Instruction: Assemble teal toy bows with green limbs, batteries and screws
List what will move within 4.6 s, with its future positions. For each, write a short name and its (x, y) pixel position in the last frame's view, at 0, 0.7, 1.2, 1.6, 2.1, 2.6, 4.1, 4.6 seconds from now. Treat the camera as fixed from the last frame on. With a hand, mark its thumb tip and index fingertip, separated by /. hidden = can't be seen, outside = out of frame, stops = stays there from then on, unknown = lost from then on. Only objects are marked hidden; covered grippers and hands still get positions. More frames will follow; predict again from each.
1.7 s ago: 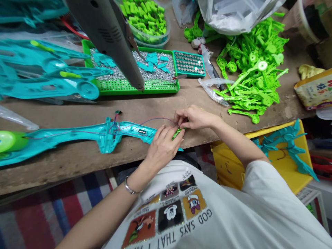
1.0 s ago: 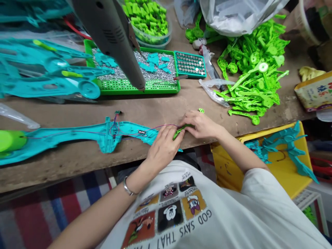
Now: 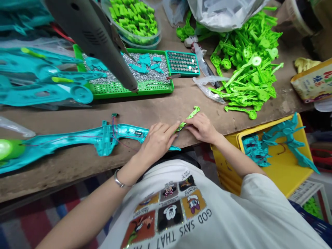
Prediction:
green limb base half: (184, 124) (183, 123) (185, 120) (185, 120) (184, 120) (185, 119) (178, 128) (178, 128)
left hand: (176, 136)/(180, 125) (175, 138)/(180, 127) (173, 137)/(181, 137) (176, 136)/(180, 137) (175, 136)/(180, 137) (175, 136)/(180, 137) (182, 146)/(171, 138) (173, 133)/(171, 134)
right hand: (187, 127)/(183, 123) (185, 124)/(187, 126) (193, 119)/(191, 118) (193, 116)/(191, 115) (193, 115)/(189, 115) (193, 115)/(191, 114) (184, 129)/(179, 128) (181, 130)/(178, 131)

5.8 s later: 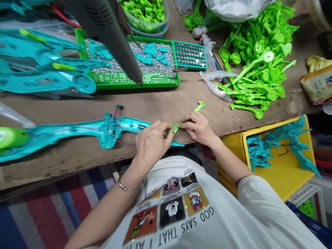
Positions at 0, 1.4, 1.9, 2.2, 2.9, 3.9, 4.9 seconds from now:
teal toy bow body: (109, 130) (107, 131) (108, 131) (107, 131) (103, 129) (99, 127) (96, 131)
left hand: (172, 129)/(170, 131) (156, 129)/(155, 129) (153, 127)/(152, 129) (151, 128)/(151, 129) (145, 127)/(145, 129) (143, 124)/(144, 123) (164, 144)/(171, 133)
right hand: (185, 126)/(180, 128) (176, 135)/(168, 130) (176, 134)/(167, 130) (169, 138)/(161, 133) (165, 138)/(153, 130) (154, 147)/(149, 131) (175, 131)/(171, 127)

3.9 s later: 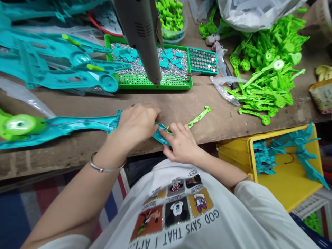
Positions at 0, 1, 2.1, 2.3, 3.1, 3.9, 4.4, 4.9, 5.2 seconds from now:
translucent plastic blade: (221, 91) (221, 91) (215, 122) (198, 130) (193, 128) (194, 127) (193, 127) (194, 125) (194, 125)
left hand: (155, 123)/(156, 121) (174, 143)/(181, 132) (164, 142)/(167, 128) (164, 142)/(170, 126) (181, 144)/(176, 124) (179, 141)/(185, 131) stops
right hand: (165, 145)/(160, 130) (185, 131)/(182, 127) (211, 125)/(212, 122) (195, 132)/(196, 131) (188, 131)/(193, 132) (203, 111)/(207, 117) (202, 113)/(210, 112) stops

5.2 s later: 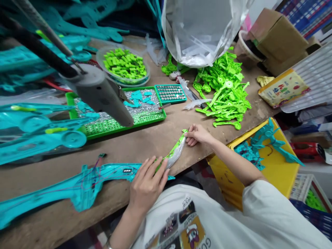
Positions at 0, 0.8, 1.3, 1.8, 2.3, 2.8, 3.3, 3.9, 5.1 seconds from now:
teal toy bow body: (87, 187) (87, 190) (88, 189) (88, 187) (90, 186) (87, 186) (88, 186) (77, 186) (68, 185)
green limb base half: (173, 149) (170, 156) (170, 156) (172, 156) (171, 155) (172, 156) (174, 156) (173, 158) (171, 155)
translucent plastic blade: (177, 152) (176, 157) (176, 157) (176, 157) (177, 156) (177, 158) (177, 160) (176, 161) (174, 159)
green limb cover half: hidden (225, 94) (176, 154) (172, 153) (171, 153) (172, 154) (174, 153) (174, 155) (172, 152)
left hand: (165, 171)/(168, 160) (150, 175)/(145, 162) (172, 177)/(166, 160) (168, 167)/(163, 154) (166, 165)/(164, 154) (165, 167)/(165, 157) (166, 168)/(165, 157) (169, 171)/(162, 168) (165, 176)/(160, 164)
right hand: (182, 136)/(188, 134) (230, 89)/(239, 74) (188, 131)/(192, 126) (184, 131)/(186, 130) (183, 132)/(185, 131) (183, 132)/(186, 132) (176, 146)/(177, 144) (171, 153)/(174, 147) (168, 155)/(173, 147)

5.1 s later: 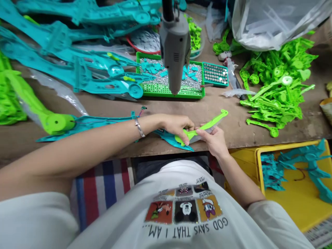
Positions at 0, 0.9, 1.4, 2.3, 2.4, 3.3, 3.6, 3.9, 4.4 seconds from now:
teal toy bow body: (127, 121) (139, 129) (138, 129) (132, 120) (130, 121) stops
green limb base half: (200, 131) (201, 125) (200, 125) (196, 124) (195, 123) (191, 123) stops
translucent plastic blade: (202, 134) (206, 127) (206, 126) (202, 126) (200, 125) (195, 125) (194, 126) stops
green limb cover half: (200, 129) (201, 124) (200, 123) (196, 123) (195, 122) (191, 121) stops
grey electric screwdriver: (175, 51) (175, 51) (175, 51) (175, 51) (175, 51) (198, 29) (204, 51) (200, 53) (209, 52)
left hand: (190, 146)/(187, 135) (186, 135)/(186, 128) (185, 135)/(186, 128) (183, 132)/(183, 126) (183, 130)/(183, 125) (184, 138)/(183, 124) (185, 137)/(183, 125) (186, 137)/(184, 124) (180, 116)/(172, 108)
right hand: (197, 129)/(201, 125) (184, 139)/(185, 131) (192, 128)/(192, 126) (220, 102)/(218, 105) (220, 100)/(218, 103) (183, 51)/(185, 38) (180, 58)/(184, 58) (179, 60)/(182, 62) (180, 66)/(186, 65)

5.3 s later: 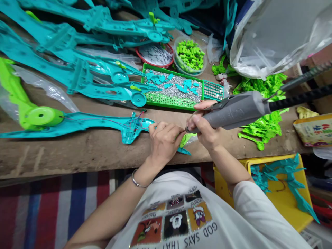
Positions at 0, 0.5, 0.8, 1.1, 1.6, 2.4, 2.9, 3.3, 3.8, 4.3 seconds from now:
grey electric screwdriver: (232, 113) (238, 125) (233, 123) (220, 121) (219, 87) (233, 103) (230, 96) (229, 92) (227, 89) (222, 86)
left hand: (186, 131)/(182, 132) (186, 150)/(191, 138) (184, 151)/(190, 139) (185, 153)/(188, 139) (185, 152)/(184, 137) stops
right hand: (193, 116)/(198, 108) (211, 120)/(211, 120) (206, 121)/(208, 119) (196, 124)/(198, 124) (196, 86)/(196, 88) (199, 107)/(201, 100) unknown

